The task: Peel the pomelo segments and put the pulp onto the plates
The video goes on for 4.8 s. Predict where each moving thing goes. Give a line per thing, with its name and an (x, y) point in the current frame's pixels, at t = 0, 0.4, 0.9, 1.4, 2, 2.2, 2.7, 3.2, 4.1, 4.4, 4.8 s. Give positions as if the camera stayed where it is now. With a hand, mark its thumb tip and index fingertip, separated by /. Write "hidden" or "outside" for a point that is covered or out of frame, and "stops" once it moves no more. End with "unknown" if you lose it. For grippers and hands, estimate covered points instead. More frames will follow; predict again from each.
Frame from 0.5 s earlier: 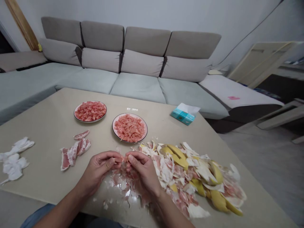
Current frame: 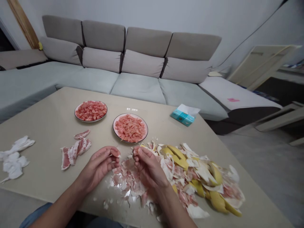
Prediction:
pink pomelo segment: (114, 153) (112, 160) (108, 165) (107, 165) (108, 164) (108, 164) (108, 163) (107, 163) (107, 164) (105, 161) (108, 163)
small pink pomelo pulp piece: (136, 152) (127, 158) (124, 160) (124, 160) (125, 159) (125, 159) (123, 160) (123, 159) (120, 163) (121, 162) (125, 157)
left hand: (112, 151)/(116, 152) (122, 161)/(123, 162) (120, 162)/(122, 162) (116, 164)/(119, 165) (118, 164)/(124, 162) (118, 164)/(123, 162) (115, 162)/(118, 163) (118, 160)/(121, 162) (115, 162)/(119, 163) (113, 159)/(115, 160) (117, 162)/(121, 164)
right hand: (139, 150)/(136, 148) (128, 157)/(126, 155) (125, 158)/(124, 156) (125, 157)/(125, 158) (127, 155)/(125, 160) (126, 156)/(124, 160) (125, 159)/(122, 159) (126, 157)/(123, 156) (121, 162)/(120, 160) (123, 161)/(123, 159) (128, 157)/(127, 153)

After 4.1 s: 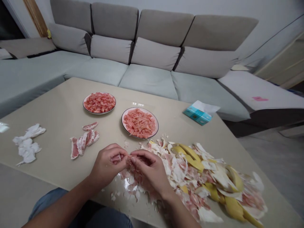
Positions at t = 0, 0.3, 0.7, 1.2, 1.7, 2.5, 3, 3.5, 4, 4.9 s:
pink pomelo segment: (116, 158) (114, 155) (117, 157) (117, 154) (118, 150) (123, 144) (131, 150) (130, 153) (132, 156) (128, 150)
small pink pomelo pulp piece: (130, 158) (132, 158) (136, 152) (146, 134) hidden hidden hidden hidden hidden hidden
left hand: (125, 157)/(129, 158) (123, 153)/(125, 155) (126, 157)/(131, 160) (129, 156)/(133, 157) (126, 149)/(128, 146) (122, 144)/(124, 143) (130, 150)/(130, 147) (131, 154)/(131, 151) (134, 157)/(133, 154) (129, 150)/(128, 149)
right hand: (132, 158)/(130, 156) (134, 157)/(133, 155) (140, 153)/(137, 149) (146, 134)/(144, 132) (132, 135)/(128, 130) (136, 141)/(135, 142) (134, 151)/(130, 148) (134, 152)/(130, 151) (134, 157)/(135, 161) (133, 155)/(132, 152)

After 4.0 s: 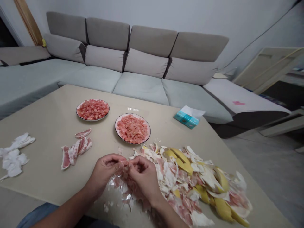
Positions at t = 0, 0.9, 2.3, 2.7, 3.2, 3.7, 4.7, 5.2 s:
pink pomelo segment: (124, 163) (120, 157) (123, 161) (121, 159) (119, 159) (110, 155) (124, 163) (123, 165)
left hand: (125, 163)/(125, 161) (121, 157)/(120, 156) (126, 165)/(124, 155) (121, 157)/(123, 151) (120, 158)/(122, 154) (116, 153)/(115, 150) (120, 164)/(127, 158) (120, 166)/(125, 165)
right hand: (126, 163)/(127, 167) (125, 162)/(124, 158) (124, 163)/(124, 166) (129, 161)/(130, 163) (128, 160)/(131, 165) (130, 158)/(131, 163) (123, 162)/(124, 165) (124, 166)/(124, 168)

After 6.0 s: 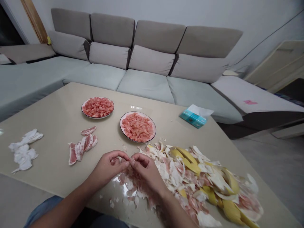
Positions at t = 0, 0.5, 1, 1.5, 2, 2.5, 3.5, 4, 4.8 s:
pink pomelo segment: (129, 161) (129, 163) (130, 164) (128, 162) (129, 163) (126, 165) (115, 149) (115, 139) (123, 144)
left hand: (128, 161)/(128, 161) (129, 163)/(129, 166) (131, 161)/(130, 170) (128, 157)/(128, 165) (130, 159)/(131, 166) (130, 163)/(129, 166) (120, 146)/(119, 147) (122, 137)/(120, 137) (134, 117)/(133, 113)
right hand: (130, 160)/(130, 164) (128, 162)/(130, 167) (130, 161)/(132, 165) (134, 161)/(135, 166) (131, 160)/(133, 166) (139, 163)/(140, 164) (135, 157)/(137, 167) (130, 161)/(131, 168) (133, 160)/(133, 167)

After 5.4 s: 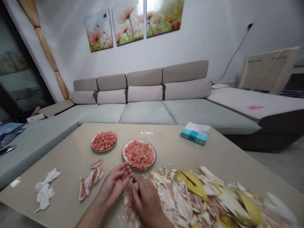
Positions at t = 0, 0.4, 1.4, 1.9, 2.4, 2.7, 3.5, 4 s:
pink pomelo segment: (127, 174) (126, 180) (128, 182) (129, 186) (129, 185) (127, 183) stops
left hand: (126, 172)/(129, 163) (127, 180)/(129, 172) (128, 185)/(127, 179) (132, 189)/(129, 184) (127, 184)/(130, 178) (127, 184)/(127, 176) (128, 182)/(127, 178) (129, 183)/(128, 181)
right hand: (135, 186)/(130, 176) (129, 192)/(126, 183) (131, 185)/(129, 186) (131, 188)/(134, 192) (131, 187)/(134, 191) (133, 191)/(133, 191) (129, 186)/(135, 192) (130, 189)/(129, 196)

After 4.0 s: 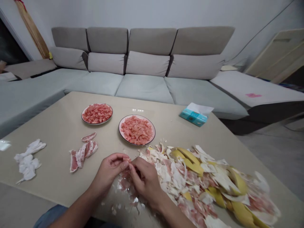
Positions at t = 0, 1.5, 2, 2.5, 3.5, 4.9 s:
right hand: (130, 166)/(129, 173) (129, 164)/(127, 158) (133, 159)/(130, 160) (135, 158)/(132, 159) (140, 154)/(137, 152) (132, 161)/(131, 159)

